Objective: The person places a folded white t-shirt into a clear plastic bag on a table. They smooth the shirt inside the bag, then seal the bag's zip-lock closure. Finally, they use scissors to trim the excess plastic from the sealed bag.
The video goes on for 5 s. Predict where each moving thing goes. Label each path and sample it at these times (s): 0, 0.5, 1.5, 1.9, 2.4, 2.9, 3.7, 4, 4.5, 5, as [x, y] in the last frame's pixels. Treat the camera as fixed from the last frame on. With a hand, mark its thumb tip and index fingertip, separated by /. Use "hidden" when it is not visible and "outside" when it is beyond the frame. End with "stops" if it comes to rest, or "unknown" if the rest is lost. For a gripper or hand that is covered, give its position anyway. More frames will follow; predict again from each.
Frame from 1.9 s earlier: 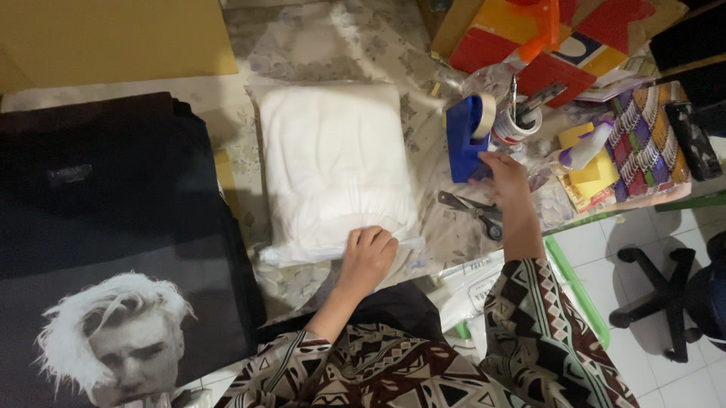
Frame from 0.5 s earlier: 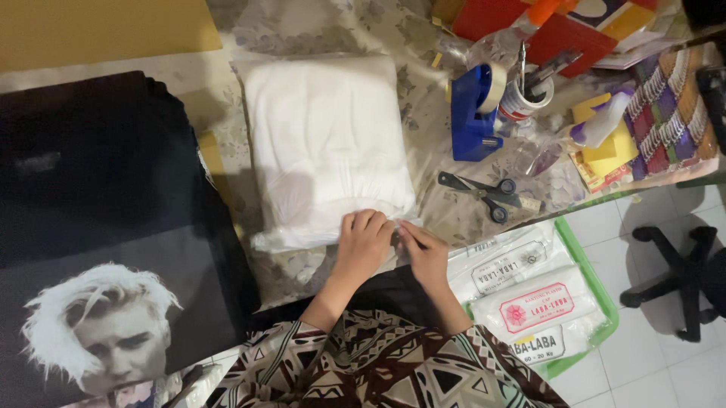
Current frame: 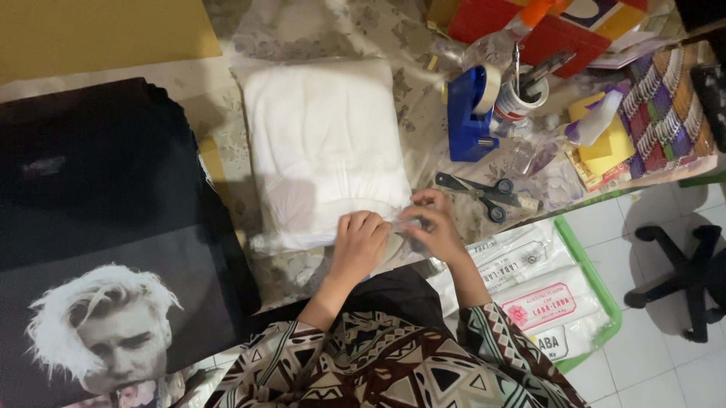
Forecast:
left hand: [386, 229]/[388, 229] [391, 223]/[392, 227] [406, 211]/[405, 213] [410, 213]/[404, 215] [404, 214]/[400, 218] [406, 217]/[404, 221] [402, 215]/[397, 218] [398, 214]/[392, 214] [396, 211]/[390, 215] [393, 210]/[388, 214]
right hand: [399, 226]/[401, 214] [396, 208]/[402, 200] [417, 210]/[416, 207] [413, 219]/[413, 210] [428, 208]/[423, 200] [409, 222]/[414, 208] [417, 215]/[416, 207] [413, 221]/[406, 207] [486, 132]/[485, 136] [489, 147]/[487, 146]

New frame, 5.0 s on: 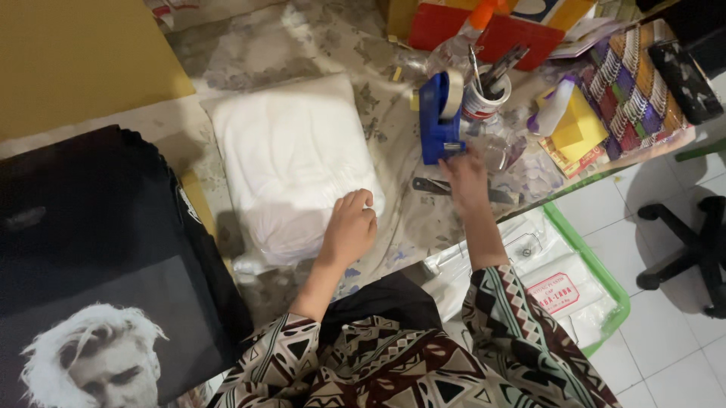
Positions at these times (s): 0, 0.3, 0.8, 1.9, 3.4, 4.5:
left hand: [372, 219]/[368, 223] [372, 220]/[368, 224] [371, 218]/[366, 226] [371, 218]/[366, 224] [258, 240]/[264, 228] [306, 264]/[302, 262]
right hand: [458, 146]/[457, 145] [458, 165]/[466, 159] [386, 224]/[384, 217] [387, 212]/[385, 210] [390, 187]/[395, 181] [302, 258]/[296, 253]

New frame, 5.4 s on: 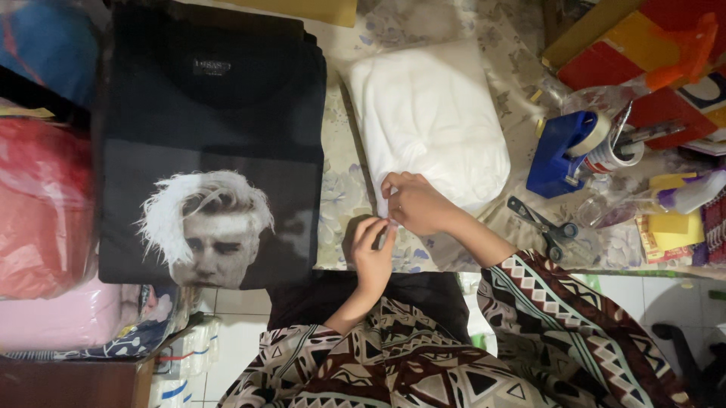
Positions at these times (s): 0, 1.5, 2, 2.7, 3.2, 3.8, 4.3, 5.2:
left hand: [394, 228]/[389, 222] [393, 225]/[391, 222] [392, 224]/[392, 223] [392, 225]/[392, 223] [391, 224]/[390, 223] [391, 228]/[391, 222] [385, 226]/[389, 217] [384, 173]/[359, 149]
right hand: [392, 216]/[395, 218] [394, 219]/[397, 216] [445, 184]/[445, 171] [583, 171]/[578, 171] [562, 204]/[569, 206] [396, 226]/[389, 220] [391, 219]/[410, 177] [478, 140]/[499, 119]

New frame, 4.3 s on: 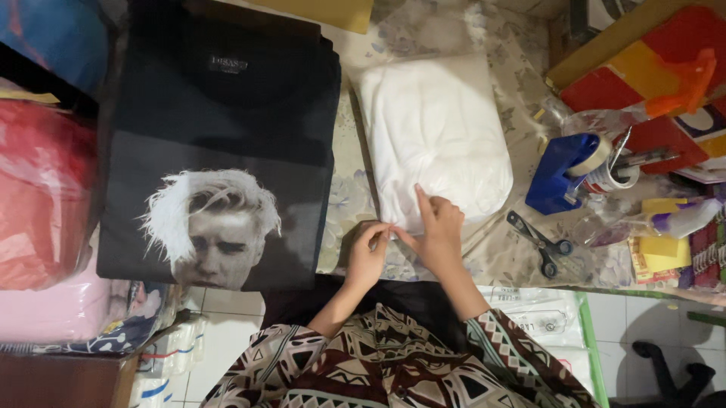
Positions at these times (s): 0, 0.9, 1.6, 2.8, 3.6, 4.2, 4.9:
folded white shirt in clear plastic bag: [434, 142] [436, 151] [428, 192] [421, 188] [422, 191] [424, 184] [420, 185]
black-handled scissors: [547, 249] [547, 249] [554, 253] [483, 200] [526, 228] [526, 236] [526, 242]
left hand: [387, 235]/[392, 226] [390, 182]/[367, 156] [449, 186]/[452, 146] [444, 209]/[426, 161] [443, 208]/[426, 162] [453, 166]/[461, 132] [446, 165]/[447, 138]
right hand: [394, 229]/[416, 189] [484, 156]/[505, 137] [544, 273]/[562, 252] [472, 211]/[469, 235] [516, 249]/[527, 233] [493, 166]/[491, 138] [450, 163]/[446, 141]

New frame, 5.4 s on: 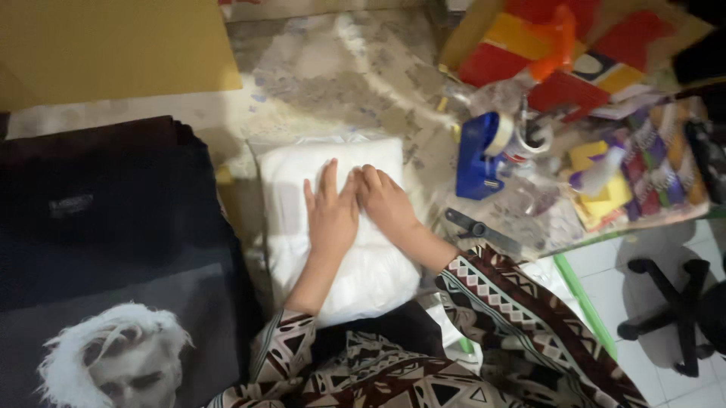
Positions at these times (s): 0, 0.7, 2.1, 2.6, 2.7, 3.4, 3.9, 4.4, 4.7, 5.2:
folded white shirt in clear plastic bag: [339, 229] [342, 230] [339, 233] [335, 231] [335, 232] [344, 233] [372, 200] [339, 209] [341, 210] [335, 219]
left hand: [354, 197]/[353, 174] [305, 162]/[279, 141] [341, 199]/[353, 187] [342, 200]/[353, 189] [342, 200]/[352, 189] [279, 197]/[273, 200] [262, 290]/[284, 244] [261, 263]/[262, 243] [277, 271]/[275, 255] outside
right hand: [363, 193]/[358, 177] [488, 166]/[499, 169] [411, 196]/[411, 192] [359, 198]/[361, 187] [357, 197]/[370, 178] [403, 162]/[407, 174] [478, 208]/[471, 166] [443, 212]/[437, 194] [324, 242]/[316, 210] [487, 159]/[496, 161]

